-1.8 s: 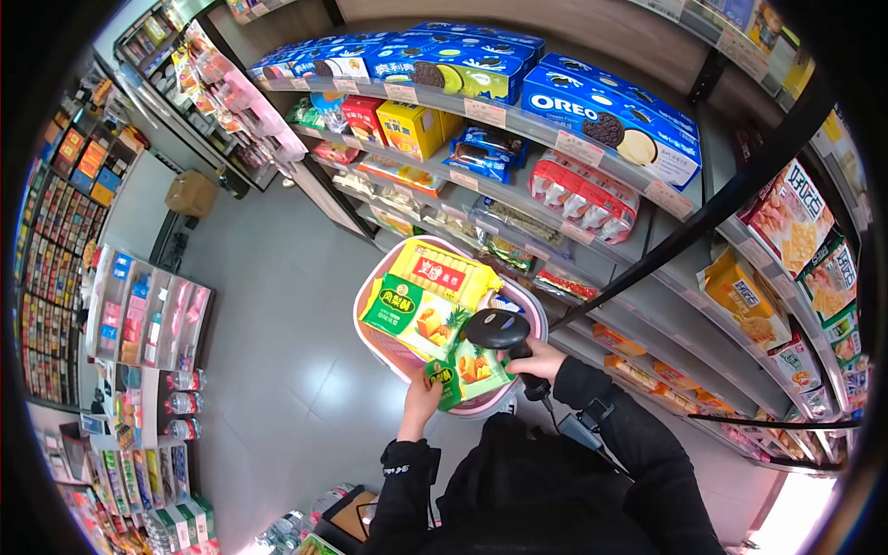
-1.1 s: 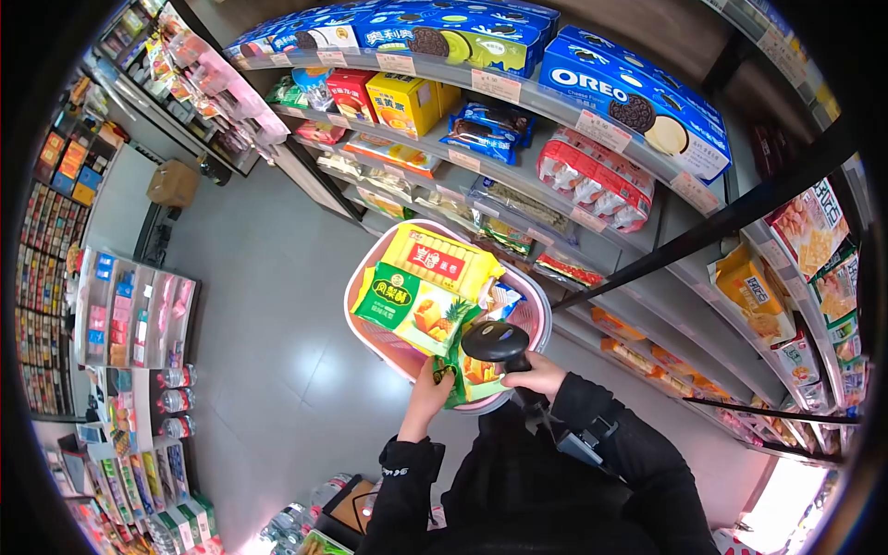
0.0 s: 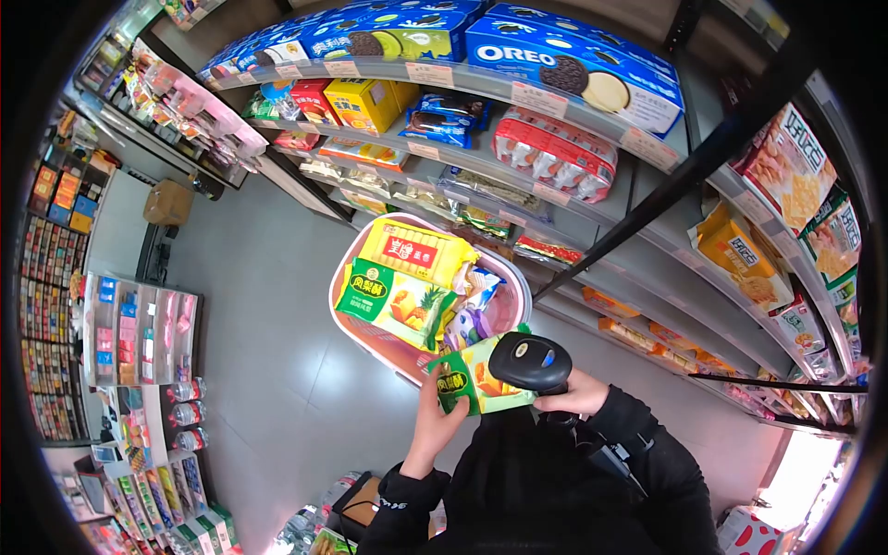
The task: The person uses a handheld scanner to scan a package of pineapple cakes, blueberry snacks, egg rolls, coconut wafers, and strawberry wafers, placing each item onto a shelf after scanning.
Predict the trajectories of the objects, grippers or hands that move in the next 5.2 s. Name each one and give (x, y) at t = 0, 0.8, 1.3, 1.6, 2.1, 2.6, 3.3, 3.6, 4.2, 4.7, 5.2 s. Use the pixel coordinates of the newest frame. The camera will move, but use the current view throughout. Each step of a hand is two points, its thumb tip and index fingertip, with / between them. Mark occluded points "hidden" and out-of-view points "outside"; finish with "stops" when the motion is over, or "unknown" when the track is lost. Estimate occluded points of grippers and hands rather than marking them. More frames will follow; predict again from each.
black handheld barcode scanner: (530, 362) (744, 404) (731, 451) (755, 451) (749, 462) (759, 468) (778, 460) (788, 471) (783, 454) (787, 433) (777, 443)
green pineapple cake package: (479, 379) (630, 376) (683, 384) (707, 383) (702, 377) (690, 384) (746, 432) (765, 452) (762, 443) (770, 410) (764, 427)
left hand: (466, 400)/(442, 369) (646, 379)/(662, 364) (706, 388)/(704, 370) (723, 396)/(718, 369) (702, 366)/(719, 360) (687, 370)/(717, 366) (735, 410)/(724, 395) (754, 435)/(748, 429) (748, 430)/(741, 426) (759, 396)/(752, 389) (759, 408)/(752, 409)
right hand: (535, 408)/(521, 383) (723, 452)/(722, 425) (720, 484)/(725, 458) (742, 481)/(742, 474) (733, 491)/(733, 486) (737, 496)/(744, 480) (763, 473)/(765, 462) (777, 482)/(777, 472) (775, 468)/(775, 457) (778, 450)/(781, 433) (770, 458)/(770, 445)

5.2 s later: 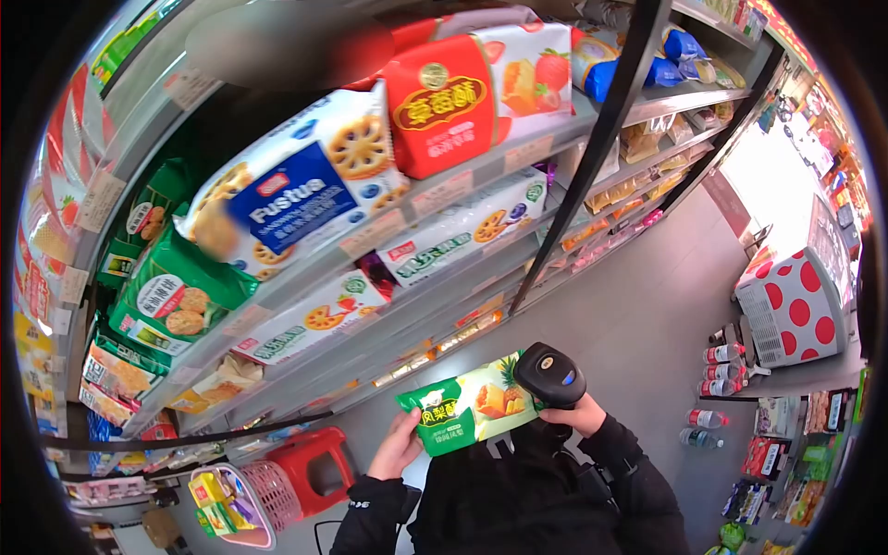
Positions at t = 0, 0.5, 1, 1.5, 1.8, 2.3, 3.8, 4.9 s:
black handheld barcode scanner: (549, 376) (596, 344) (582, 332) (551, 323) (517, 307) (501, 286) (495, 287) (504, 433)
green pineapple cake package: (469, 405) (535, 373) (517, 359) (496, 341) (479, 312) (467, 300) hidden hidden
left hand: (415, 408)/(432, 401) (494, 384)/(494, 380) (480, 372)/(478, 369) (456, 357)/(462, 355) (446, 321)/(451, 320) (439, 290)/(437, 286) (456, 288)/(451, 281) (419, 469)/(420, 458)
right hand: (542, 417)/(538, 391) (595, 377)/(589, 356) (579, 365)/(573, 348) (548, 350)/(543, 334) (524, 329)/(519, 319) (506, 303)/(503, 293) (496, 299)/(495, 289) (523, 459)/(508, 440)

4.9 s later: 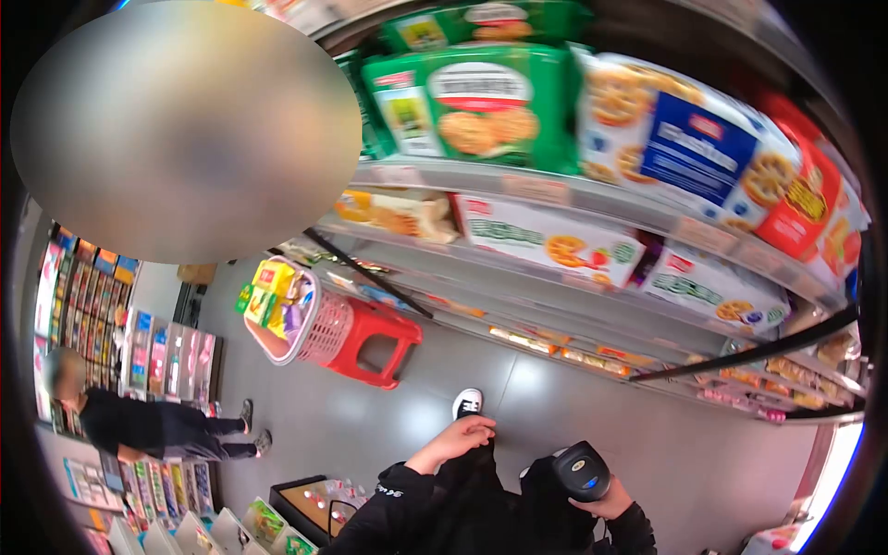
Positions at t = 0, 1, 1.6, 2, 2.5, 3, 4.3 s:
black handheld barcode scanner: (581, 470) (254, 286) (235, 311) (294, 326) (441, 472) (522, 536) (633, 456)
green pineapple cake package: (257, 304) (250, 302) (230, 304) (269, 309) (369, 397) (423, 460) (564, 410)
left hand: (487, 432)/(495, 424) (246, 308)/(254, 310) (232, 327)/(244, 319) (266, 300)/(285, 298) (374, 389)/(413, 422) (426, 451)/(475, 485) (543, 432)/(559, 405)
right hand: (572, 502)/(576, 477) (255, 299)/(256, 287) (236, 322)/(235, 307) (284, 349)/(289, 324) (439, 497)/(454, 456) outside/(528, 522) (591, 454)/(614, 442)

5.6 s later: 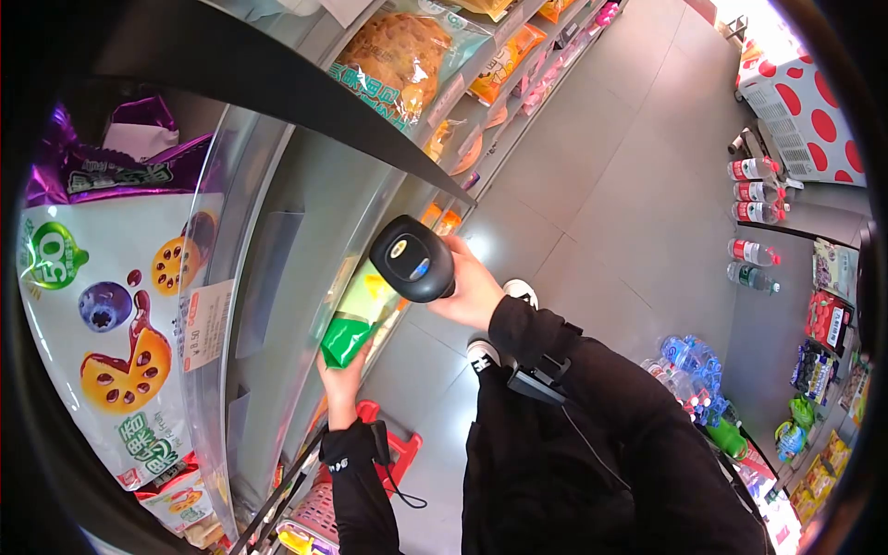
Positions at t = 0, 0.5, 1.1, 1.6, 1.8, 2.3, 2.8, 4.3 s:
black handheld barcode scanner: (412, 259) (402, 251) (398, 286) (400, 246) (409, 271) (490, 467) outside outside
green pineapple cake package: (361, 308) (357, 294) (375, 253) (387, 233) stops
left hand: (369, 343)/(351, 329) (354, 311)/(339, 304) (357, 297)/(341, 284) (364, 269)/(353, 258) (372, 281)/(356, 262) (386, 466)/(384, 447) (360, 548)/(355, 537) (342, 550)/(343, 546)
right hand: (425, 298)/(418, 258) (418, 283)/(405, 236) (432, 295)/(410, 270) (432, 263)/(417, 235) (443, 283)/(424, 253) (497, 507)/(485, 469) outside outside

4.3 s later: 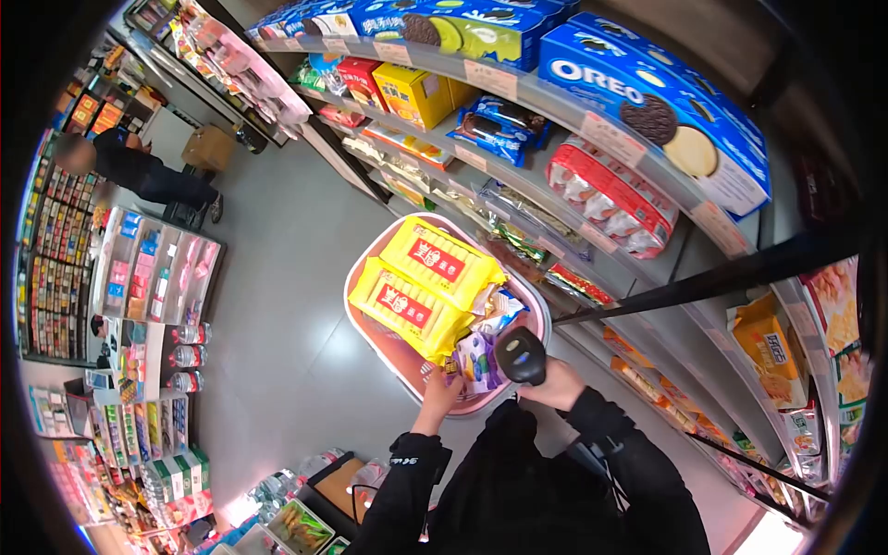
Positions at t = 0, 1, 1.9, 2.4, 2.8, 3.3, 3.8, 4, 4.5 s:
black handheld barcode scanner: (520, 355) (491, 338) (518, 323) (566, 362) (620, 446) (716, 524) outside outside outside
purple blueberry snack package: (479, 361) (470, 360) (481, 364) (499, 385) (471, 376) (672, 499) outside outside (726, 533)
left hand: (461, 377)/(451, 367) (466, 378)/(465, 367) (456, 368)/(461, 365) (453, 365)/(466, 359) (474, 331)/(498, 331) (690, 470)/(707, 460) (744, 536)/(757, 516) (751, 539)/(755, 531) (793, 480)/(788, 479)
right hand: (522, 393)/(526, 370) (491, 360)/(500, 343) (511, 358)/(513, 333) (543, 398)/(545, 371) (596, 496)/(612, 448) (692, 547)/(713, 521) outside outside outside

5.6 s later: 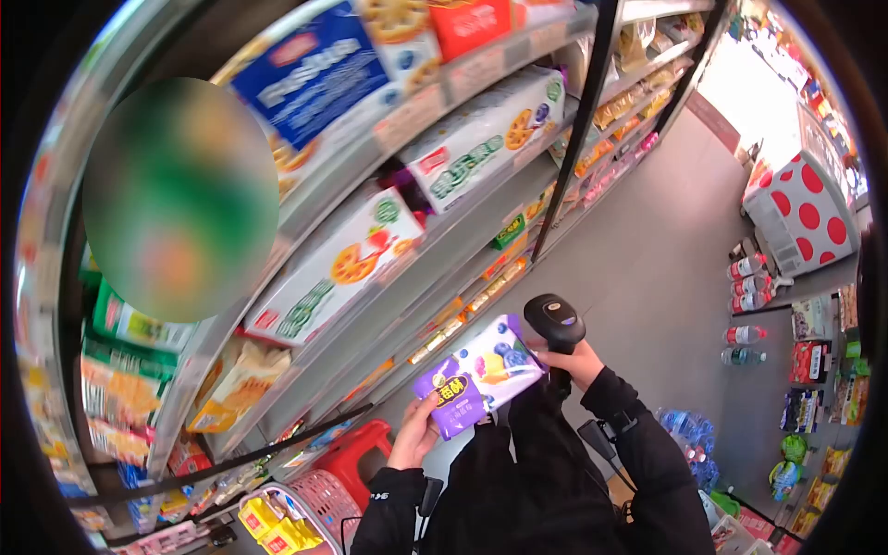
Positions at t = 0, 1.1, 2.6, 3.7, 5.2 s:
black handheld barcode scanner: (554, 322) (482, 267) (539, 397) (390, 552) (244, 520)
purple blueberry snack package: (479, 376) (464, 274) (457, 281) (457, 281) hidden
left hand: (435, 394)/(443, 387) (434, 299)/(419, 284) (403, 452)/(404, 435) outside/(368, 552) (230, 525)/(238, 525)
right hand: (543, 356)/(541, 342) (494, 283)/(486, 264) (516, 425)/(513, 414) outside (257, 536)/(252, 526)

